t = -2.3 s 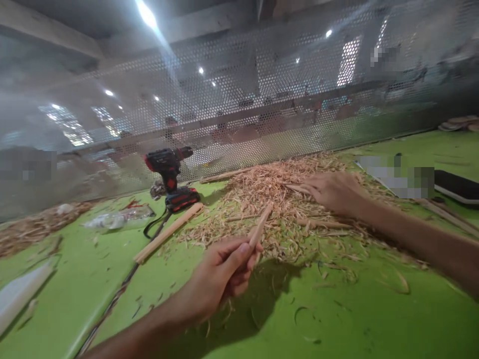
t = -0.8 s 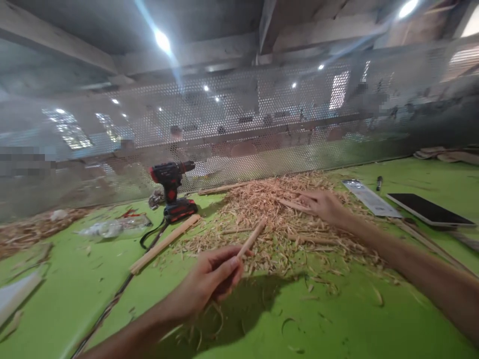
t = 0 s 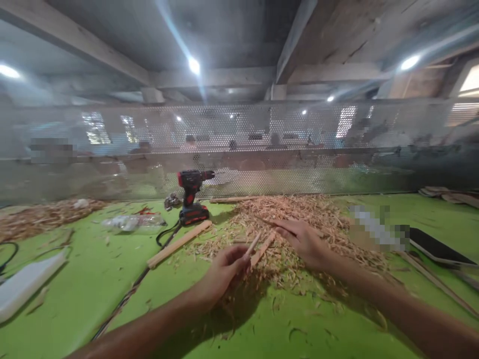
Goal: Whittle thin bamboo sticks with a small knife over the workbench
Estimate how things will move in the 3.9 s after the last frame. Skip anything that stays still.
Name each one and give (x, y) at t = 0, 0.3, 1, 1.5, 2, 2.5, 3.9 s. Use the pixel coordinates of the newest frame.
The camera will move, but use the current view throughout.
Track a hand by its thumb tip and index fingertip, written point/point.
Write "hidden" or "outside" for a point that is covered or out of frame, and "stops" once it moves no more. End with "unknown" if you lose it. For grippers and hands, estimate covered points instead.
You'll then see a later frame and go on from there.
thin whittled bamboo stick: (250, 249) (249, 250) (249, 260) (251, 260) (248, 250) (250, 255) (251, 257)
small carving knife: (275, 225) (275, 236) (269, 244) (269, 244) (274, 234) (269, 240) (269, 239)
right hand: (275, 231)/(262, 228) (276, 240)/(263, 237) (275, 246)/(271, 250) (276, 246)/(267, 243) (282, 233)/(271, 234) (274, 244)/(263, 238) (276, 243)/(265, 238)

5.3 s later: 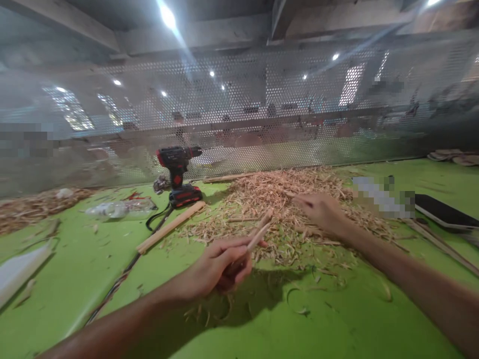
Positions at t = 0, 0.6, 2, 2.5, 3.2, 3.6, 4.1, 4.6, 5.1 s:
thin whittled bamboo stick: (254, 242) (245, 235) (242, 235) (238, 255) (247, 245) (247, 241) (267, 275) (246, 239) (244, 242)
small carving knife: (296, 197) (266, 220) (296, 196) (263, 223) (271, 218) (267, 226) (288, 203) (268, 223) (266, 224)
left hand: (250, 244)/(264, 247) (244, 235)/(258, 238) (245, 234)/(257, 244) (248, 237)/(253, 254) (250, 239)/(260, 257) (250, 240)/(256, 254) (265, 271)/(265, 294) (248, 238)/(249, 251) (248, 237)/(247, 248)
right hand: (294, 200)/(288, 203) (271, 223)/(259, 223) (293, 195)/(285, 193) (269, 229)/(255, 223) (275, 223)/(262, 222) (273, 230)/(260, 230) (285, 208)/(277, 208) (274, 227)/(260, 225) (274, 227)/(263, 222)

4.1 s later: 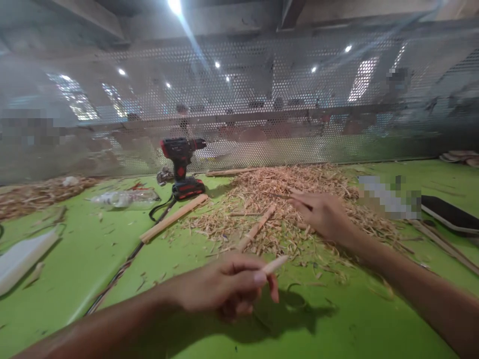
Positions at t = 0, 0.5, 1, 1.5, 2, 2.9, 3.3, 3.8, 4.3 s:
thin whittled bamboo stick: (269, 269) (248, 233) (246, 236) (259, 245) (250, 236) (257, 245) (250, 234) (249, 232) (253, 237)
small carving knife: (292, 198) (271, 218) (269, 219) (304, 193) (270, 220) (300, 195) (268, 218) (266, 220) (297, 191)
left hand: (267, 266)/(266, 287) (250, 232)/(251, 245) (250, 231)/(249, 241) (251, 241)/(257, 255) (250, 232)/(254, 246) (256, 238)/(257, 250) (253, 235)/(254, 245) (252, 231)/(254, 236) (257, 245)/(257, 251)
right hand: (289, 203)/(280, 203) (277, 223)/(263, 220) (277, 223)/(266, 217) (295, 194)/(288, 199) (276, 225)/(263, 221) (292, 198)/(288, 205) (275, 223)/(260, 219) (271, 224)/(259, 218) (291, 195)/(284, 194)

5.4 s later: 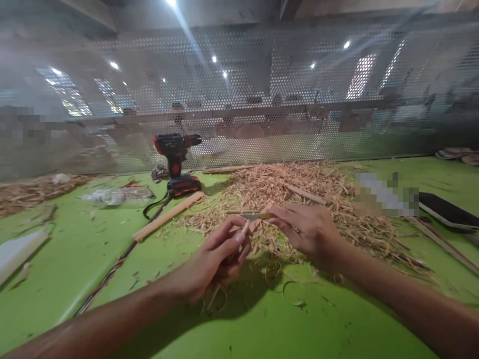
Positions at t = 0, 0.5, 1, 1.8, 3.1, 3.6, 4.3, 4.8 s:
right hand: (276, 215)/(265, 210) (275, 218)/(260, 215) (271, 222)/(258, 218) (270, 222)/(256, 221) (270, 221)/(257, 218) (269, 223)/(258, 218) (269, 223)/(254, 219) (270, 221)/(260, 216)

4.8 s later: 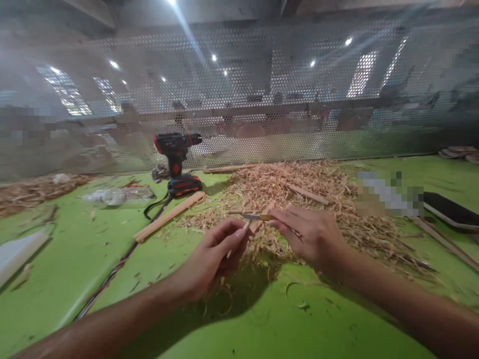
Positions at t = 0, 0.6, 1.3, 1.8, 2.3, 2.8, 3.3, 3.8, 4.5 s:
small carving knife: (266, 217) (266, 216) (264, 219) (293, 189) (267, 215) (267, 217) (294, 189) (268, 216) (267, 216)
right hand: (273, 222)/(262, 217) (276, 220)/(262, 216) (273, 223)/(261, 221) (292, 198)/(283, 196) (274, 221)/(261, 216) (272, 222)/(259, 219) (293, 197)/(282, 192) (273, 222)/(259, 218) (272, 224)/(259, 218)

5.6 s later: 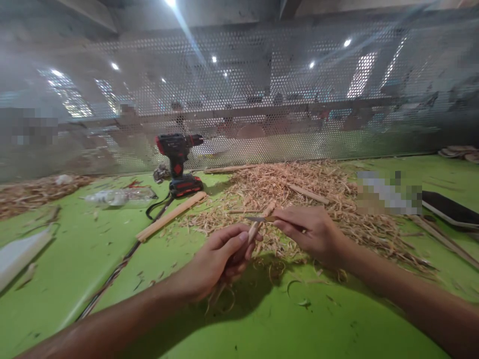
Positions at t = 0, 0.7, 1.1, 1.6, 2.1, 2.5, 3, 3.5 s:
small carving knife: (269, 219) (279, 202) (270, 216) (268, 218) (284, 200) (268, 217) (267, 220) (298, 185)
left hand: (254, 232)/(253, 246) (253, 233)/(253, 248) (253, 229)/(250, 246) (253, 228)/(258, 239) (255, 231)/(257, 244) (251, 229)/(255, 237) (252, 230)/(255, 241) (253, 232)/(263, 237)
right hand: (275, 222)/(262, 223) (284, 209)/(272, 206) (277, 220)/(264, 218) (274, 224)/(261, 222) (286, 206)/(275, 201) (273, 223)/(262, 224) (273, 226)/(260, 222) (296, 192)/(287, 187)

